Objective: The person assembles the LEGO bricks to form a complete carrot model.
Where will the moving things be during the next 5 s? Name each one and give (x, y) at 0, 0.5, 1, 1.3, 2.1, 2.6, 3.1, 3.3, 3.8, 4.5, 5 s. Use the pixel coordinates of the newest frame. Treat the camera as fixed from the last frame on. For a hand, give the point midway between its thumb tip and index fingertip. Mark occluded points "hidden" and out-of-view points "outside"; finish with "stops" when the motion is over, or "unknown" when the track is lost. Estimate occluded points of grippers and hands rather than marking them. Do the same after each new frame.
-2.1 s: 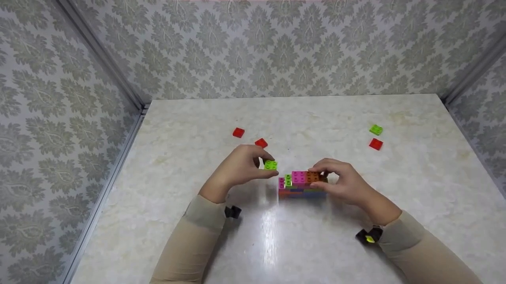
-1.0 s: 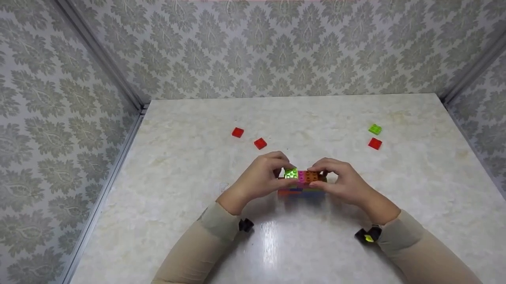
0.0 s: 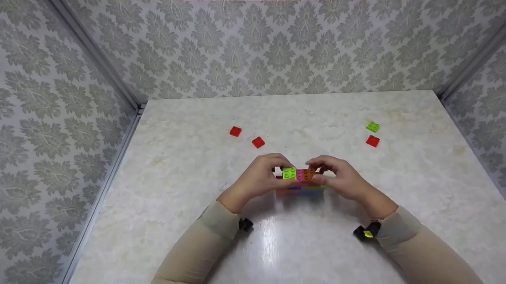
red square LEGO brick: (372, 140) (372, 141) (373, 141) (373, 144) (358, 143) (339, 151) (321, 168) (317, 171) stops
left hand: (293, 177) (292, 178) (292, 178) (292, 178) (293, 178) (292, 178) (292, 178) (292, 178) (293, 178) (292, 178) (287, 159)
right hand: (305, 167) (356, 125) (366, 139) (365, 143) (348, 142) (327, 152) (312, 168) (308, 172) (306, 172) (303, 177) (303, 180)

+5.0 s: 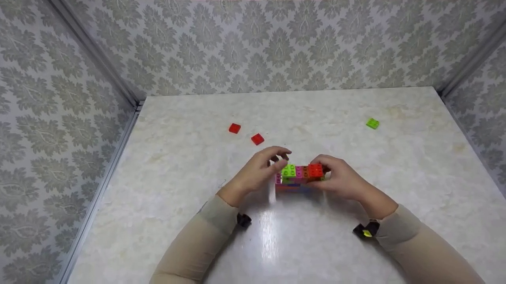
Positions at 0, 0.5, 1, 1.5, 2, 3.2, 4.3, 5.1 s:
red square LEGO brick: (257, 139) (257, 139) (257, 139) (261, 140) (273, 141) (303, 170) stops
left hand: (286, 156) (255, 136) (251, 138) (255, 141) (267, 143) (298, 171) (300, 172) (252, 123)

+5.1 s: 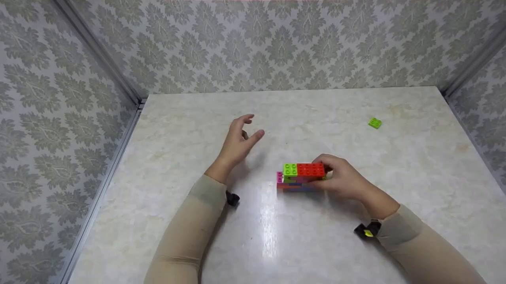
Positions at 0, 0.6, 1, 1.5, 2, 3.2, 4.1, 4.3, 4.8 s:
red square LEGO brick: (236, 126) (236, 126) (237, 128) (240, 127) (251, 134) (279, 163) (284, 167) stops
left hand: (254, 122) (232, 122) (233, 127) (237, 129) (247, 136) (280, 166) (286, 170) (286, 171) (289, 176)

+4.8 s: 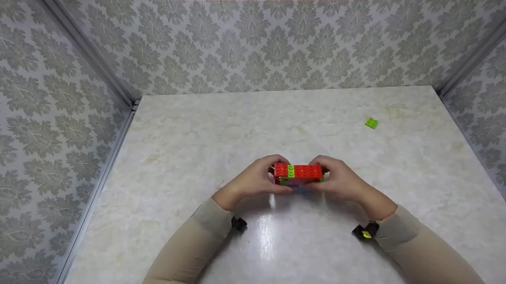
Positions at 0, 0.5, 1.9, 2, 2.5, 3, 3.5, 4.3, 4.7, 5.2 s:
lime green square LEGO brick: (372, 123) (372, 123) (372, 121) (372, 121) (370, 122) (360, 122) (345, 135) (325, 164) (322, 167) (321, 168)
right hand: (301, 178) (301, 179) (362, 119) (364, 118) (365, 122) (353, 121) (337, 136) (319, 164) (316, 169) (315, 170)

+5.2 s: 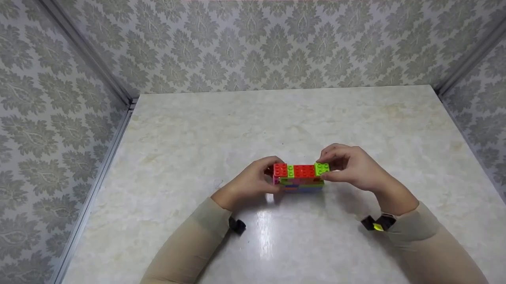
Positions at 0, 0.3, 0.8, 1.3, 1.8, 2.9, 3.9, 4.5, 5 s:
multicolored LEGO carrot model: (299, 180) (299, 180) (300, 180) (299, 179) (298, 164) (293, 133) stops
lime green square LEGO brick: (290, 171) (290, 171) (290, 171) (290, 171) (288, 152) (282, 115) (281, 117) (280, 119) (280, 121)
red square LEGO brick: (311, 171) (311, 171) (311, 171) (312, 171) (309, 153) (304, 115) (300, 117) stops
red square LEGO brick: (300, 171) (300, 171) (300, 171) (300, 171) (299, 152) (293, 115) (291, 117) (291, 119) (290, 121)
red square LEGO brick: (280, 170) (280, 170) (280, 170) (281, 169) (280, 150) (276, 112) (274, 116) (275, 118) (274, 121)
lime green square LEGO brick: (322, 168) (321, 169) (322, 170) (322, 169) (320, 150) (309, 111) (305, 113) (305, 117) (304, 119)
left hand: (279, 179) (280, 178) (280, 179) (271, 179) (270, 164) (269, 134) stops
right hand: (315, 170) (314, 170) (312, 172) (312, 180) (311, 163) (308, 133) (306, 135) stops

